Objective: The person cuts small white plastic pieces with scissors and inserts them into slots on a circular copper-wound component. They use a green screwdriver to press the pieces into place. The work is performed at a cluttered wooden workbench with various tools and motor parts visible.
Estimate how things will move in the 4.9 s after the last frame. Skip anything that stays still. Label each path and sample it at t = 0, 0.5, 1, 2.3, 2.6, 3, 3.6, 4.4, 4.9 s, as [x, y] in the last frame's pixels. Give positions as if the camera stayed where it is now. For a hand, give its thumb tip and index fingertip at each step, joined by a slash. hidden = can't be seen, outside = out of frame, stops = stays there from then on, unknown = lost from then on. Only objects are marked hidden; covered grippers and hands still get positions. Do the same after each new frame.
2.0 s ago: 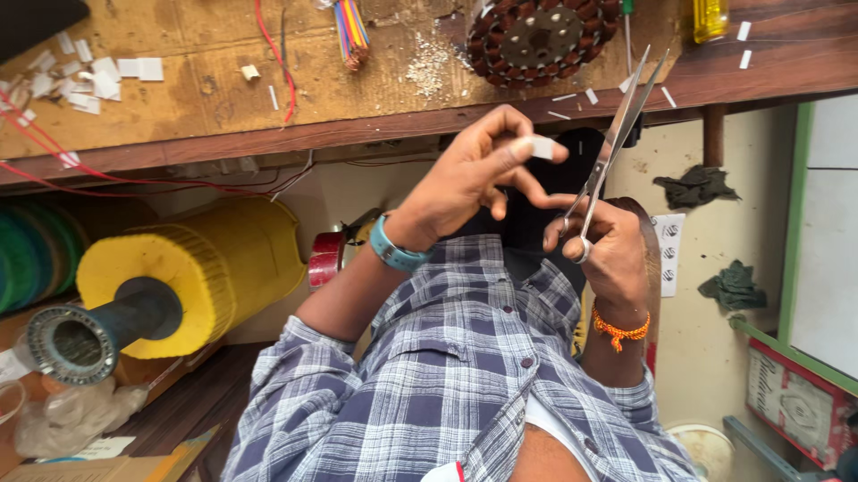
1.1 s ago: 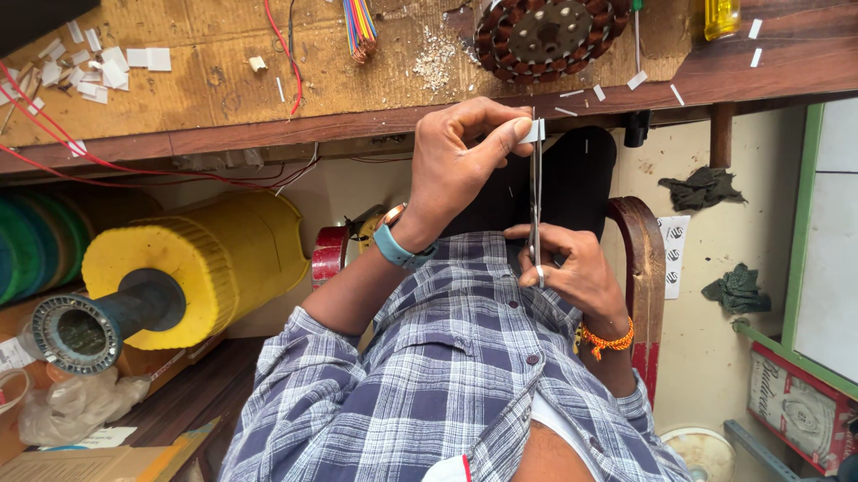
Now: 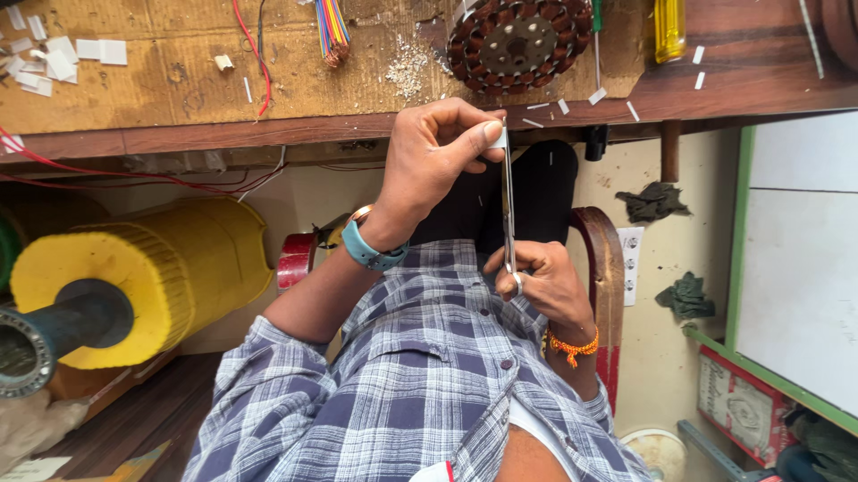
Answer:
steel scissors: [508, 201] [524, 204] [528, 194] [754, 44] stops
small white plastic piece: [499, 137] [510, 150] [514, 157] [381, 15] hidden hidden hidden hidden hidden
left hand: [496, 125]/[502, 121] [501, 142]/[507, 143] [509, 147]/[515, 150] [375, 21]/[369, 12] outside outside [400, 68]/[398, 50] [529, 113]/[533, 110] [613, 173]/[618, 167]
right hand: [493, 282]/[492, 273] [508, 293]/[498, 247] [499, 285]/[494, 240] [624, 201]/[625, 174] [646, 212]/[635, 203] [662, 207]/[648, 200] [631, 210]/[628, 191] [538, 127]/[548, 108] [625, 177]/[650, 164]

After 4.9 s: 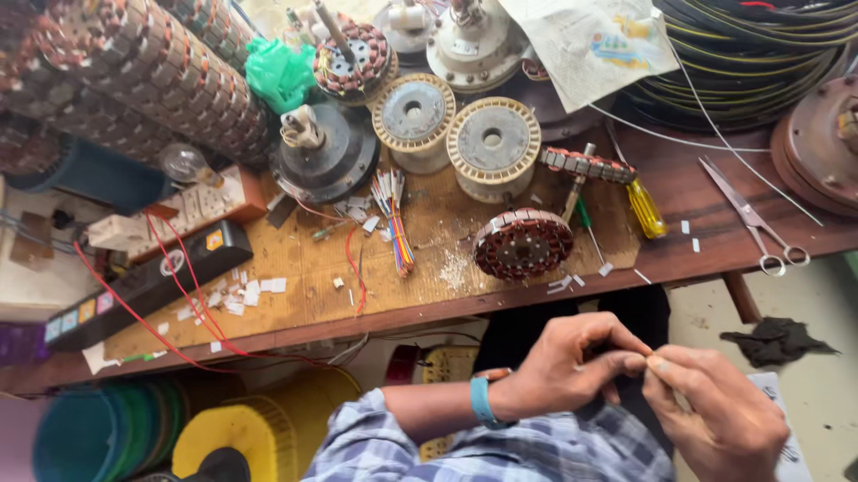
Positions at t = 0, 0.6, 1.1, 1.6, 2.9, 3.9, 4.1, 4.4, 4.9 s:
small white plastic piece: hidden hidden hidden hidden [617, 295] [558, 339] [573, 335] [641, 347] hidden
folded newspaper sheet: [593, 37] [593, 37] [593, 37] [593, 37] [593, 37] outside outside outside [848, 469]
left hand: [634, 359]/[640, 355] [650, 332]/[649, 330] [690, 337]/[689, 323] [627, 323]/[627, 315] [605, 293]/[605, 285] [551, 329]/[552, 331] [569, 326]/[567, 333] [631, 339]/[631, 339] [624, 355]/[622, 344]
right hand: [643, 363]/[655, 355] [661, 334]/[660, 324] [691, 324]/[702, 312] [638, 322]/[645, 315] [619, 303]/[643, 289] outside outside outside [622, 363]/[622, 348]

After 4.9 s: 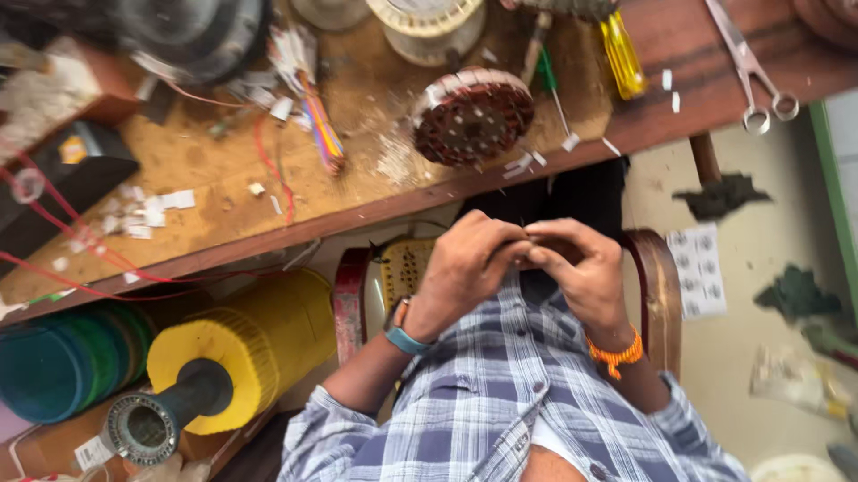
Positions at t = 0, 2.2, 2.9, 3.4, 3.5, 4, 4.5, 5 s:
small white plastic piece: hidden hidden [498, 105] [522, 131] [526, 121] [512, 117] [504, 119] [518, 84]
round copper-wound stator: [472, 118] [472, 118] [475, 94] [464, 88] [466, 86] [488, 84] stops
left hand: [522, 248]/[517, 237] outside [484, 108]/[469, 58] [463, 97]/[429, 39] [466, 100]/[423, 34] [498, 109]/[480, 49] [493, 107]/[493, 55] [502, 108]/[500, 54]
right hand: [527, 251]/[526, 233] outside [501, 99]/[512, 97] [521, 123]/[531, 116] [521, 119]/[536, 111] [509, 114]/[523, 104] [502, 113]/[518, 106] [521, 79]/[524, 75]

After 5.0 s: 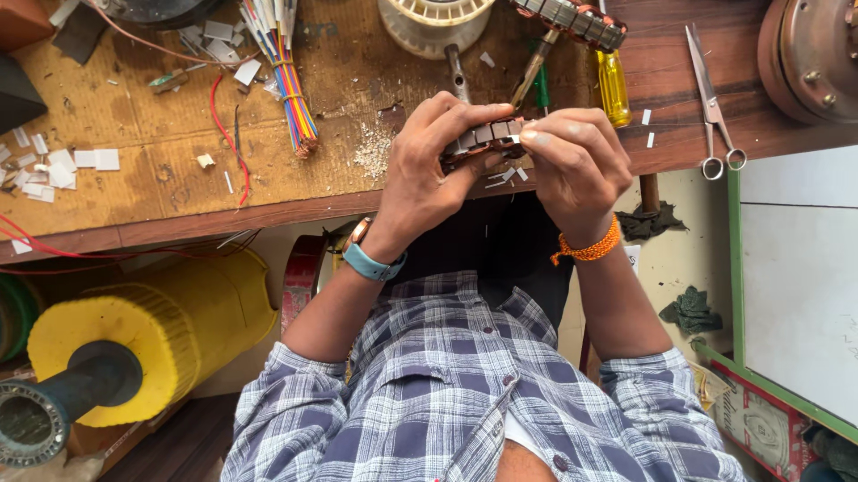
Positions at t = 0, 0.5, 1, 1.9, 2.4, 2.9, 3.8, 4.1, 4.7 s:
small white plastic piece: [517, 138] [496, 152] [498, 161] [494, 187] [492, 201] [492, 206] hidden hidden hidden
round copper-wound stator: [488, 139] [486, 144] [491, 152] [496, 150] [482, 186] [482, 183] [493, 183] [496, 191] [503, 182]
green screwdriver: [543, 96] [543, 96] [543, 96] [543, 96] [543, 96] [543, 96] [543, 96] [589, 106] [698, 130]
left hand: [495, 156]/[507, 105] [491, 162]/[501, 111] [490, 174]/[494, 128] [501, 177]/[499, 132] [497, 216]/[472, 164] [496, 214]/[470, 170] [500, 205]/[477, 164] [497, 226]/[489, 175] [497, 215]/[494, 174]
right hand: [521, 132]/[528, 132] [504, 152]/[512, 149] [508, 165]/[518, 159] [509, 159]/[505, 156] [491, 205]/[502, 162] [489, 210]/[502, 164] [557, 150]/[556, 121] [518, 106]/[545, 57] [648, 165]/[649, 154]

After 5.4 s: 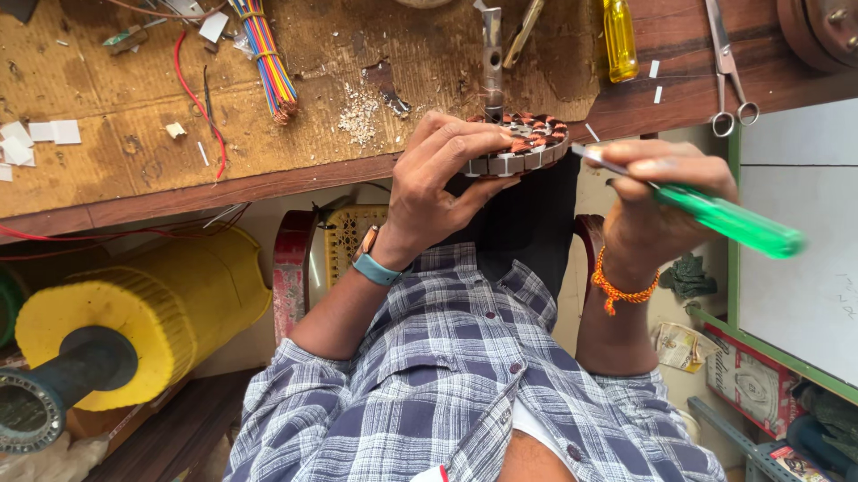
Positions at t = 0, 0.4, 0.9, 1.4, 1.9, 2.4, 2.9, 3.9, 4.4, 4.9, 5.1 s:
round copper-wound stator: [513, 147] [511, 147] [506, 154] [500, 150] [491, 115] [480, 108] [477, 113] [481, 119] [478, 115] [484, 108] [469, 106]
green screwdriver: [690, 201] [641, 159] [615, 117] [570, 120] [634, 88] [626, 87] [602, 119] [616, 123] [607, 136] [597, 155] [573, 153]
left hand: [513, 179]/[504, 139] [519, 177]/[507, 133] [517, 184]/[525, 134] [514, 182]/[523, 138] [496, 128]/[485, 86] [477, 124]/[467, 84] [499, 126]/[497, 72] [440, 53]/[451, 83] [493, 140]/[480, 78] [488, 127]/[507, 62] [481, 113]/[504, 59]
right hand: [626, 181]/[657, 159] [568, 145]/[598, 137] [539, 135]/[571, 124] [519, 125]/[538, 112] [575, 96]/[586, 69] [551, 101]/[567, 76] [523, 113]/[541, 98] [581, 128]/[579, 110] [548, 125]/[563, 109] [532, 126]/[555, 116] [514, 120]/[535, 111]

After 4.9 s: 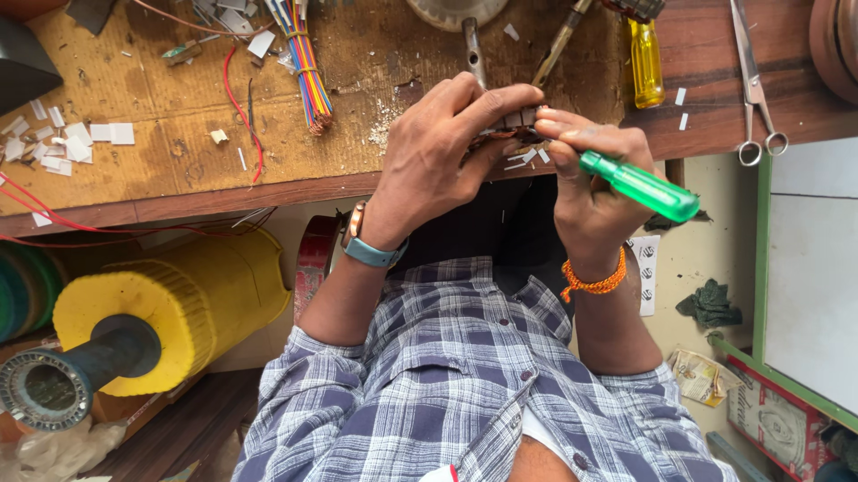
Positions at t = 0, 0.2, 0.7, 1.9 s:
round copper-wound stator: [507, 126] [493, 123] [484, 110] [451, 146]
green screwdriver: [614, 174] [591, 171] [675, 115] [599, 72]
left hand: [510, 144]/[531, 85] [504, 131]/[528, 81] [475, 111]/[468, 67] [471, 156]/[445, 43]
right hand: [552, 144]/[575, 136] [535, 138]/[556, 130] [624, 121]/[637, 108] [637, 107]/[647, 102]

